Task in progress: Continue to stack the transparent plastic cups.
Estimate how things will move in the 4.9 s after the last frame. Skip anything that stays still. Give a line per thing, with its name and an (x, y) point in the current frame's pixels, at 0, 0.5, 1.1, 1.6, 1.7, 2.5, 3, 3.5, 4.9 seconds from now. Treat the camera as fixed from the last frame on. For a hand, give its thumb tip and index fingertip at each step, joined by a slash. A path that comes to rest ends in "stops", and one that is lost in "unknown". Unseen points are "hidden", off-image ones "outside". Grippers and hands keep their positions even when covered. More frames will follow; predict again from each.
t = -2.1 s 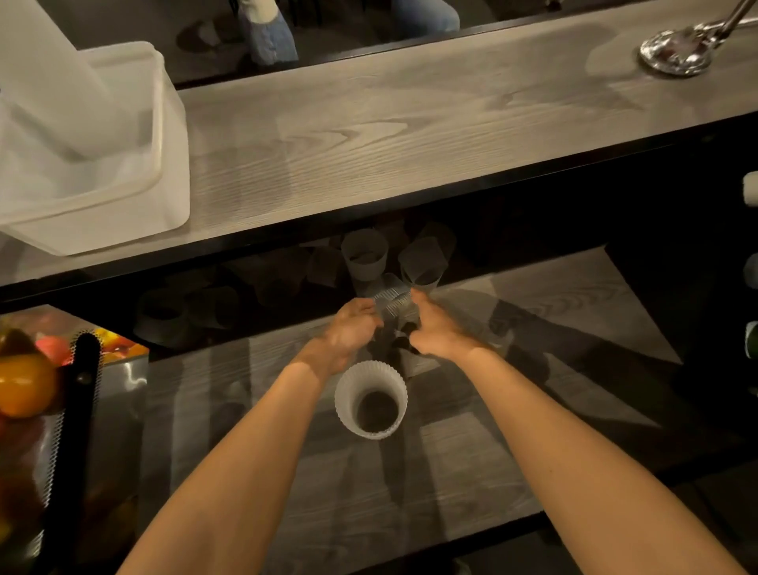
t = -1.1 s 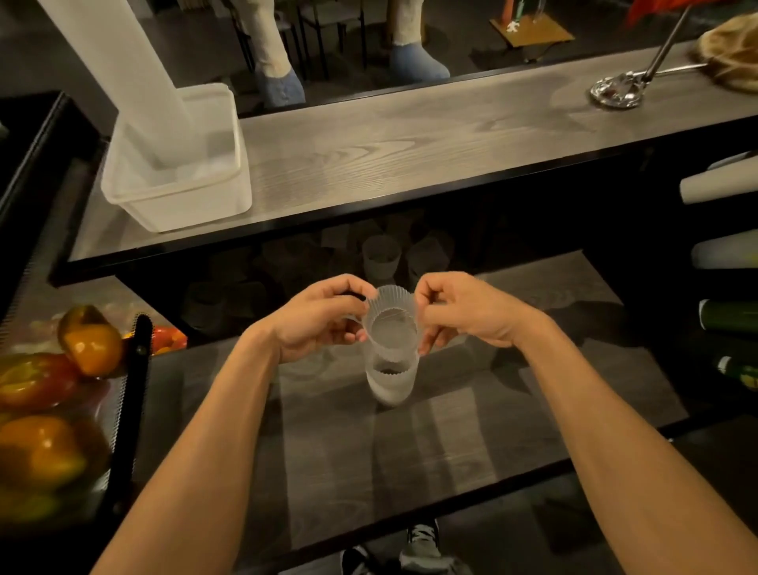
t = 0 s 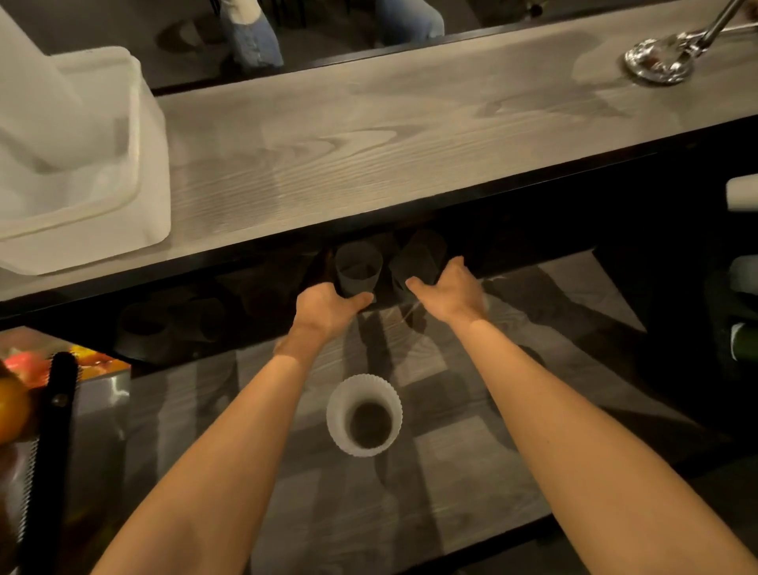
ribbed transparent plastic cup: (358, 268) (361, 272) (351, 310) (357, 328) (363, 341) (360, 403) hidden hidden hidden
ribbed transparent plastic cup: (413, 270) (410, 271) (389, 287) (354, 319) (353, 334) (351, 406) (367, 403) hidden hidden
left hand: (369, 293)/(345, 311) (372, 285)/(356, 306) (369, 340)/(342, 289) (363, 370)/(334, 301) (358, 381)/(338, 311) (339, 452)/(351, 375) (329, 443)/(353, 359) (301, 513)/(298, 445) (338, 391)/(342, 371)
right hand: (411, 278)/(450, 263) (398, 285)/(422, 276) (389, 328)/(403, 274) (365, 376)/(391, 270) (363, 389)/(373, 295) (365, 461)/(364, 376) (422, 454)/(376, 345) (404, 380)/(407, 381) (371, 412)/(388, 389)

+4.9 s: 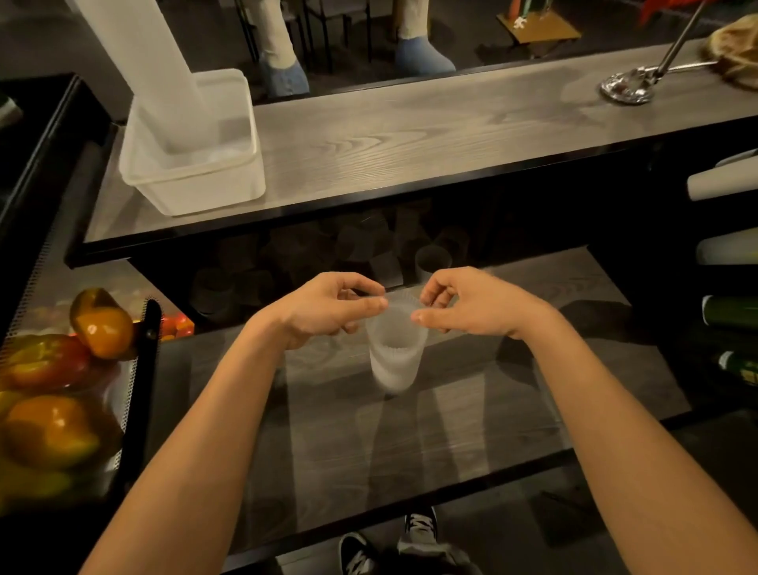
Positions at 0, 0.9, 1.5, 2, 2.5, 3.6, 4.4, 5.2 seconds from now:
ribbed transparent plastic cup: (432, 261) (438, 256) (441, 271) (436, 278) (439, 280) (404, 297) (401, 319) hidden
ribbed transparent plastic cup: (451, 244) (451, 244) (460, 248) (442, 272) (440, 278) (405, 286) (403, 308) hidden
left hand: (386, 300)/(387, 294) (430, 258)/(422, 268) (437, 269)/(425, 267) (423, 284)/(429, 277) (432, 284)/(421, 269) (390, 279)/(399, 269) (386, 296)/(392, 281) (386, 289)/(381, 276)
right hand: (410, 316)/(421, 307) (457, 273)/(455, 261) (467, 252)/(478, 251) (455, 273)/(453, 266) (455, 265)/(453, 256) (424, 253)/(419, 257) (420, 277)/(421, 278) (399, 275)/(398, 275)

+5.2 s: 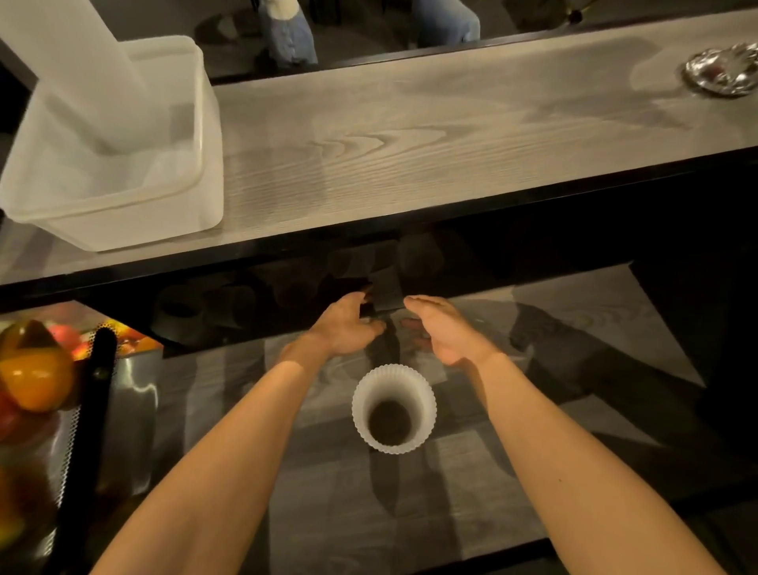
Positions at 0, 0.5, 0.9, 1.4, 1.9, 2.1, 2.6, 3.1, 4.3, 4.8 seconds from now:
ribbed transparent plastic cup: (386, 290) (387, 295) (384, 307) (391, 302) (390, 348) (391, 403) (397, 394) (398, 389) hidden hidden
left hand: (385, 324)/(380, 303) (387, 320)/(382, 310) (396, 325)/(379, 306) (379, 307)/(372, 291) (369, 357)/(362, 324) (362, 419)/(360, 377) (366, 378)/(368, 358) (358, 378)/(378, 330) (356, 303)/(344, 300) (337, 280)/(342, 276)
right hand: (402, 304)/(400, 300) (408, 320)/(395, 302) (400, 323)/(377, 316) (410, 305)/(410, 290) (413, 323)/(413, 317) (416, 386)/(420, 370) (427, 368)/(424, 352) (427, 382)/(410, 337) (395, 309)/(386, 292) (365, 286)/(366, 275)

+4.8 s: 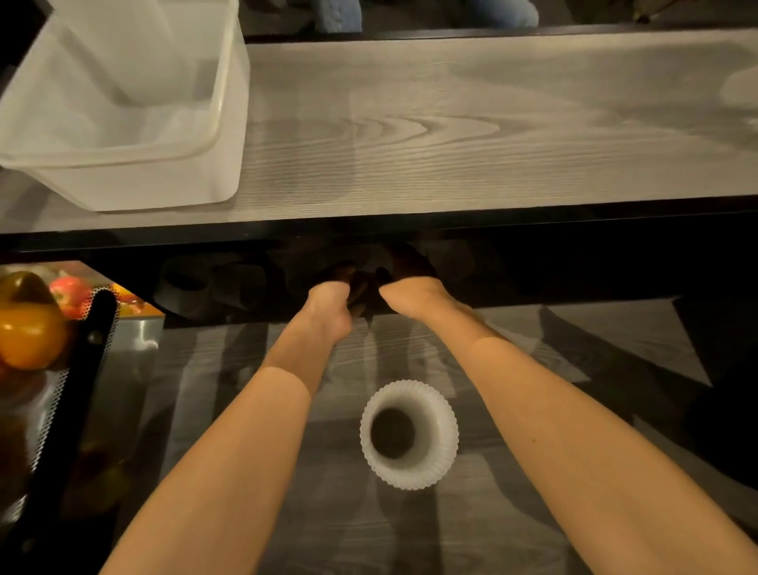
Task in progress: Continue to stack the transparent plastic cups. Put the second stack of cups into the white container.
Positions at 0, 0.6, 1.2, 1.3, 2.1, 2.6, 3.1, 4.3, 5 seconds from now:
stack of ribbed translucent cups: (409, 434) (409, 434) (409, 434) (409, 434) (405, 419) (198, 103) outside outside (152, 6)
ribbed transparent plastic cup: (368, 279) (390, 302) (405, 429) (405, 438) hidden hidden hidden hidden hidden
left hand: (352, 274)/(358, 269) (363, 300)/(362, 292) (375, 466)/(390, 384) (377, 471)/(392, 389) (385, 510)/(394, 406) unknown
right hand: (382, 285)/(384, 272) (401, 320)/(423, 277) (418, 489)/(427, 397) (419, 500)/(430, 410) (408, 489)/(416, 401) (126, 200)/outside unknown

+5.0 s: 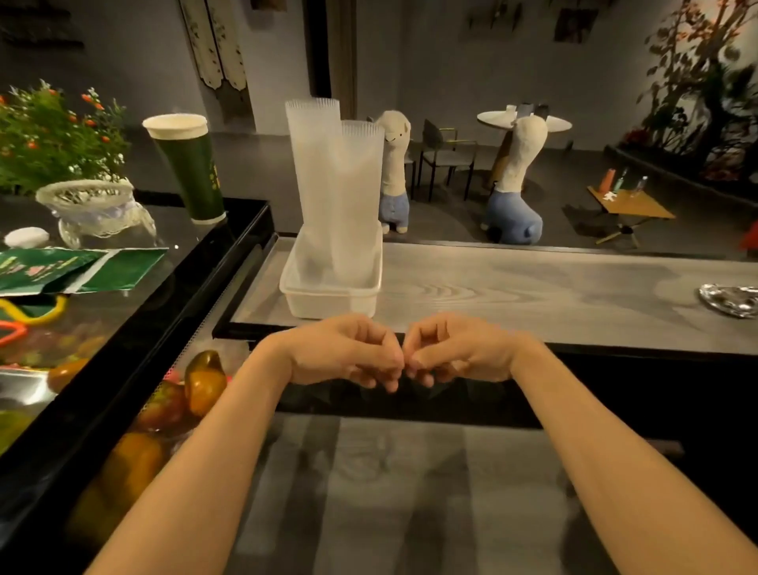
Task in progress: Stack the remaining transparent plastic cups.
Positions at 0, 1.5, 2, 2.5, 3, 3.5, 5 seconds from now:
ribbed transparent plastic cup: hidden (432, 397) (445, 453) (448, 461) stops
ribbed transparent plastic cup: hidden hidden (484, 390) (484, 403) (466, 428) (450, 449) hidden
ribbed transparent plastic cup: hidden hidden (481, 367) (481, 367) (481, 367) (481, 367) (461, 430)
left hand: (401, 360)/(400, 366) (412, 394)/(419, 390) (430, 419)/(428, 441) (471, 395)/(462, 398) (451, 405)/(456, 408) (435, 427)/(440, 424) (450, 420)/(451, 414)
right hand: (410, 362)/(404, 360) (444, 401)/(450, 419) (465, 458)/(467, 447) (498, 413)/(499, 420) (482, 429)/(479, 422) (461, 444)/(464, 437) (470, 437)/(481, 440)

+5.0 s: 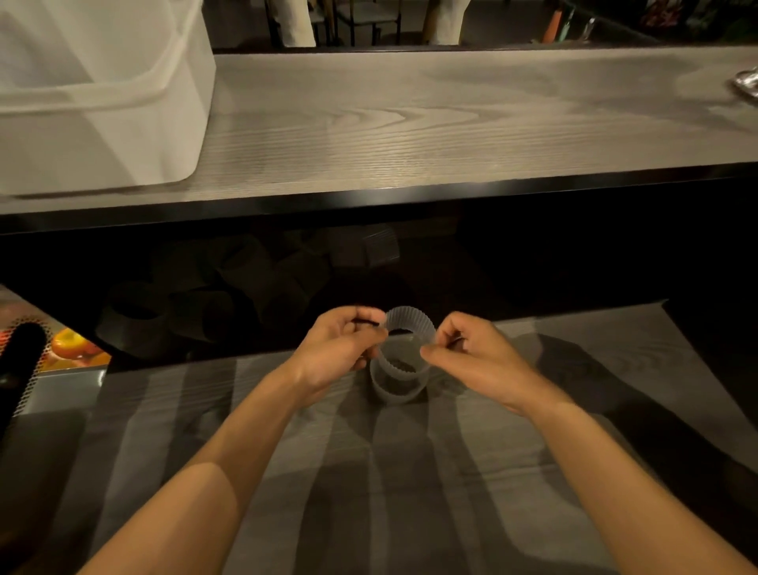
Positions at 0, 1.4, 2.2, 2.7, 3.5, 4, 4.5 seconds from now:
ribbed transparent plastic cup: (405, 341) (396, 371) hidden hidden hidden hidden hidden
ribbed transparent plastic cup: (381, 245) (390, 240) (398, 356) (398, 374) (398, 374) hidden hidden
ribbed transparent plastic cup: hidden hidden (345, 265) (345, 265) (369, 268) (394, 347) (394, 378)
left hand: (386, 331)/(388, 322) (383, 257)/(367, 222) (386, 384)/(374, 336) (346, 345)/(331, 313) (351, 292)/(348, 283) (361, 348)/(369, 329) (353, 328)/(352, 316)
right hand: (418, 350)/(433, 351) (404, 256)/(404, 252) (411, 393)/(422, 354) (438, 351)/(424, 327) (381, 264)/(375, 244) (422, 350)/(412, 336) (417, 328)/(415, 324)

